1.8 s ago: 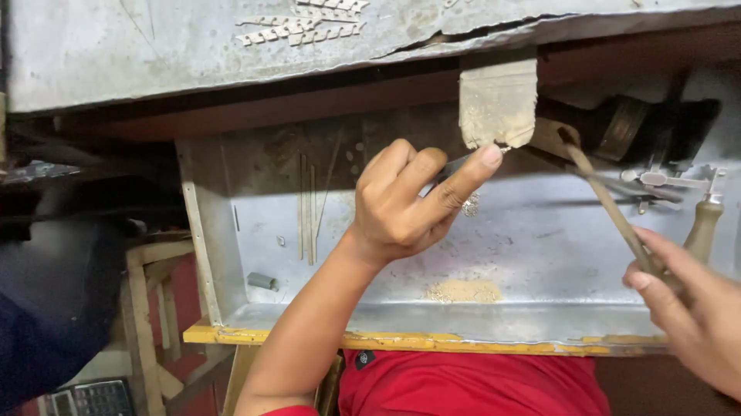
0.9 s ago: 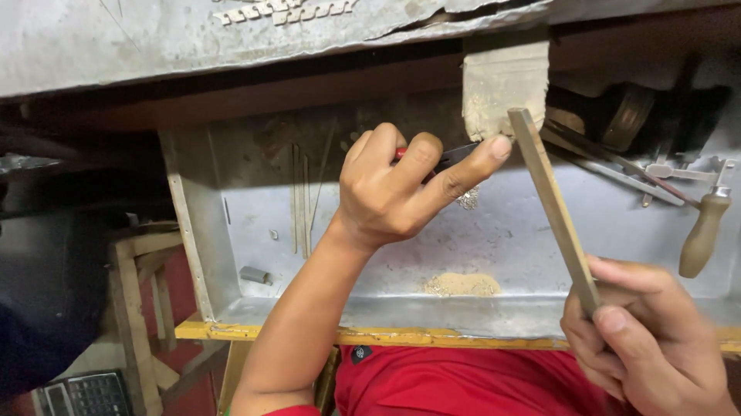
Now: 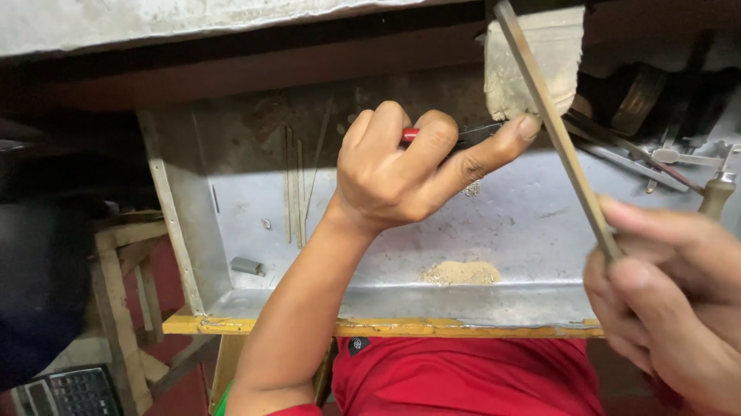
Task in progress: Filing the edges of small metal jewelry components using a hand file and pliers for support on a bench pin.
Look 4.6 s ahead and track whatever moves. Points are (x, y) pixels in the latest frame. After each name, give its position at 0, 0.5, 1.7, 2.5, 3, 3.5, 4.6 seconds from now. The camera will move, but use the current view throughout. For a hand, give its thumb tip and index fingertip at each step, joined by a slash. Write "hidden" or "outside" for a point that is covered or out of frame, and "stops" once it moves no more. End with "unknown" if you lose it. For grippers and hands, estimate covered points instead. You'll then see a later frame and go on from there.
large flat hand file: (575, 173) (567, 153) (733, 124) (602, 54) (703, 127) (690, 126) hidden
red-handled pliers: (452, 140) (456, 140) (460, 139) (423, 174) (489, 199) (481, 199) (468, 264)
tiny metal jewelry component: hidden hidden hidden hidden (554, 185) (538, 171) (583, 332)
left hand: (462, 121)/(529, 128) (474, 126)/(533, 124) (476, 120)/(532, 120) (420, 166)/(428, 127) (460, 191)/(504, 184) (451, 205)/(506, 176) (491, 270)/(555, 320)
right hand: (635, 270)/(612, 197) (622, 256)/(604, 181) (731, 202)/(722, 235) (535, 102)/(543, 93) (567, 183)/(570, 178) (551, 185)/(554, 168) (505, 62)/(549, 80)

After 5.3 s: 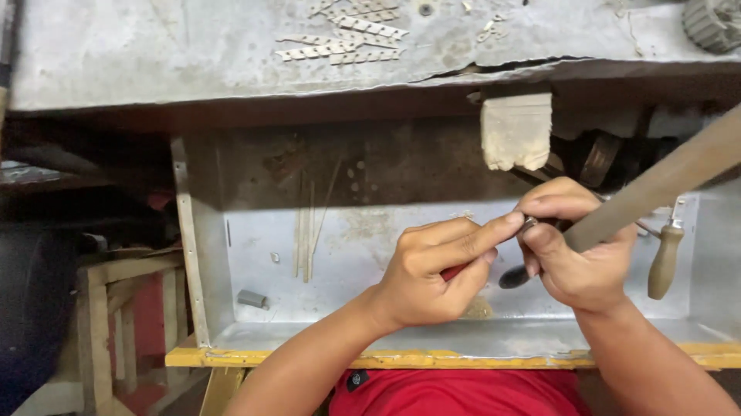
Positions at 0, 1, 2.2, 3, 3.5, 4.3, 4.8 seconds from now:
large flat hand file: (631, 202) (611, 208) (532, 199) (499, 169) (531, 200) (529, 172) (517, 179)
red-handled pliers: (477, 257) (466, 194) (461, 184) stops
tiny metal jewelry component: (530, 221) (524, 176) hidden hidden hidden hidden hidden
left hand: (484, 244)/(513, 220) (474, 194)/(510, 181) (473, 184)/(509, 180) (483, 181)/(500, 181) (484, 185)/(508, 179) (481, 184)/(506, 177) (477, 182)/(507, 181)
right hand: (537, 231)/(531, 210) (607, 290)/(600, 214) (566, 254)/(561, 212) (550, 228)/(537, 186) (568, 266)/(564, 222) (579, 245)/(573, 189) (552, 247)/(551, 204)

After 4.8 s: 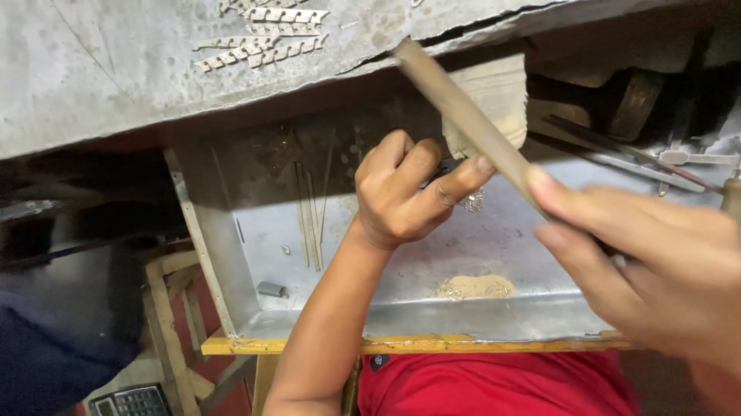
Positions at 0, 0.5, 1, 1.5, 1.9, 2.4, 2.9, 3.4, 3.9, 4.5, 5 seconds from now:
large flat hand file: (504, 156) (570, 229) (687, 155) (665, 140) (662, 122) (560, 244) (588, 179) (498, 136) (566, 202) (678, 182) (676, 196)
red-handled pliers: (438, 170) (435, 174) (447, 180) (483, 244) (489, 229) (444, 177) (441, 173) (439, 175) (441, 176) (490, 231) (488, 239)
tiny metal jewelry component: hidden hidden (515, 161) (548, 219) (537, 201) (515, 156) hidden hidden hidden (540, 203) (541, 209)
left hand: (457, 165)/(490, 161) (461, 167)/(497, 163) (463, 183)/(499, 166) (509, 248)/(525, 214) (499, 223)/(517, 200) (462, 170)/(505, 162) (473, 155)/(502, 158) (475, 156)/(501, 155) (461, 157)/(506, 161) (490, 220)/(514, 209) (503, 240)/(516, 213)
right hand: (549, 232)/(544, 182) (609, 302)/(592, 241) (571, 196)/(574, 156) (552, 217)/(548, 203) (555, 209)/(553, 170) (597, 301)/(582, 257) (629, 262)/(610, 200) (555, 200)/(541, 159) (595, 253)/(580, 214) (543, 205)/(552, 189) (543, 220)/(564, 211)

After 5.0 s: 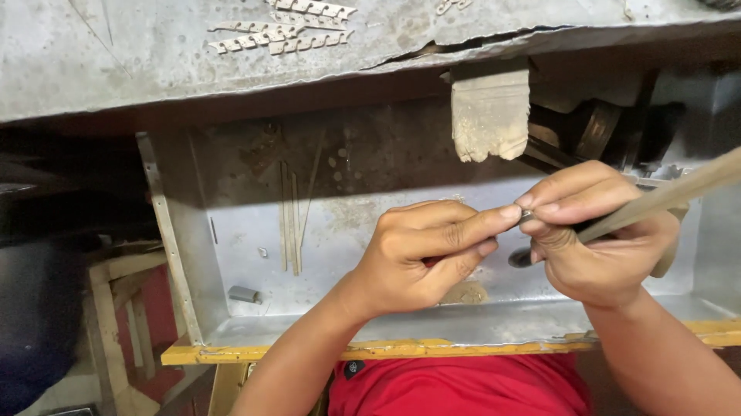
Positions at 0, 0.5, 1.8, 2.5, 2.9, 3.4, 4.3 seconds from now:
large flat hand file: (643, 206) (637, 165) (579, 149) (521, 179) (610, 148) (628, 184) (615, 149)
red-handled pliers: (480, 239) (470, 249) (448, 238) (447, 235) (464, 227) (476, 235) (466, 246)
tiny metal jewelry component: (528, 214) (529, 232) (507, 198) (512, 191) (514, 188) (521, 208) (520, 215)
left hand: (493, 242)/(509, 215) (486, 255)/(503, 227) (419, 262)/(483, 200) (423, 263)/(460, 181) (428, 252)/(478, 200) (449, 239)/(488, 207) (447, 246)/(491, 216)
right hand: (528, 225)/(546, 216) (530, 234)/(529, 223) (495, 215)/(505, 190) (483, 215)/(485, 202) (517, 187)/(524, 184) (522, 209)/(537, 205) (522, 219)/(519, 207)

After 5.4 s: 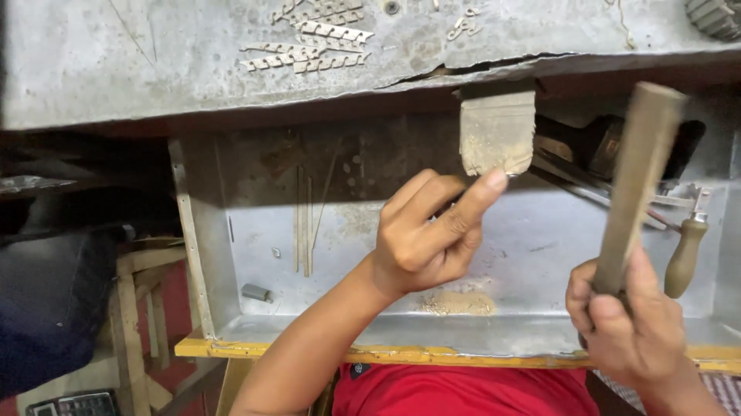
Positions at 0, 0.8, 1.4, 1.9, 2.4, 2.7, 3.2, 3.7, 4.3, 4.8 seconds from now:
large flat hand file: (629, 208) (550, 233) (562, 257) (522, 175) (543, 195) (589, 175) (505, 162) (572, 246) (581, 267) (564, 193)
red-handled pliers: (449, 208) (458, 184) stops
left hand: (466, 197)/(498, 180) (474, 175)/(501, 178) stops
right hand: (599, 289)/(599, 280) (586, 315)/(580, 267) (601, 345)/(595, 295) (579, 248)/(566, 198) (590, 270)/(575, 237) (626, 289)/(606, 239) (565, 240)/(556, 200) (616, 321)/(596, 264) (628, 346)/(613, 287) (600, 286)/(591, 231)

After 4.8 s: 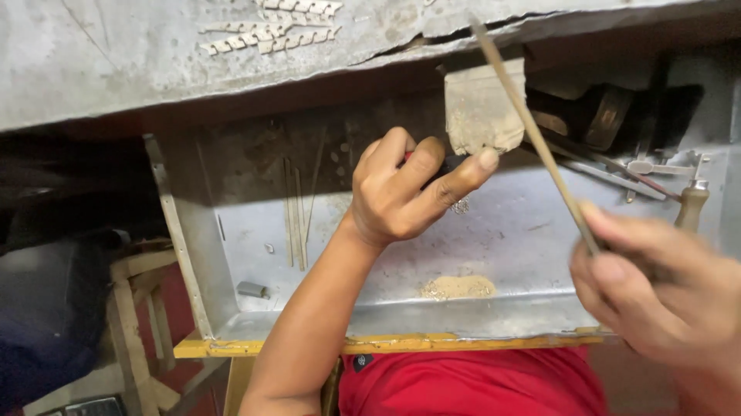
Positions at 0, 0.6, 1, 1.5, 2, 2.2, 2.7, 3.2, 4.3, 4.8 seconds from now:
large flat hand file: (553, 173) (510, 146) (550, 211) (564, 245) (542, 169) (575, 233) (576, 132) (654, 167) (560, 242) (560, 180)
red-handled pliers: (442, 165) (445, 166) (445, 167) (443, 168) (444, 166) (444, 168) (443, 181) (483, 236) (438, 175) (436, 175)
left hand: (464, 158)/(490, 158) (466, 158)/(486, 157) (462, 159)/(495, 157) (464, 165)/(492, 161) (472, 163)/(486, 159) (473, 157)/(497, 161) (452, 170)/(495, 154) (503, 240)/(521, 207) (457, 160)/(498, 164) (467, 159)/(493, 155)
right hand: (594, 266)/(583, 210) (567, 234)/(560, 183) (589, 295)/(584, 295) (611, 326)/(592, 269) (574, 245)/(566, 189) (629, 322)/(610, 265) (569, 232)/(568, 150) (562, 208)/(546, 195) (602, 319)/(592, 273) (586, 247)/(579, 188)

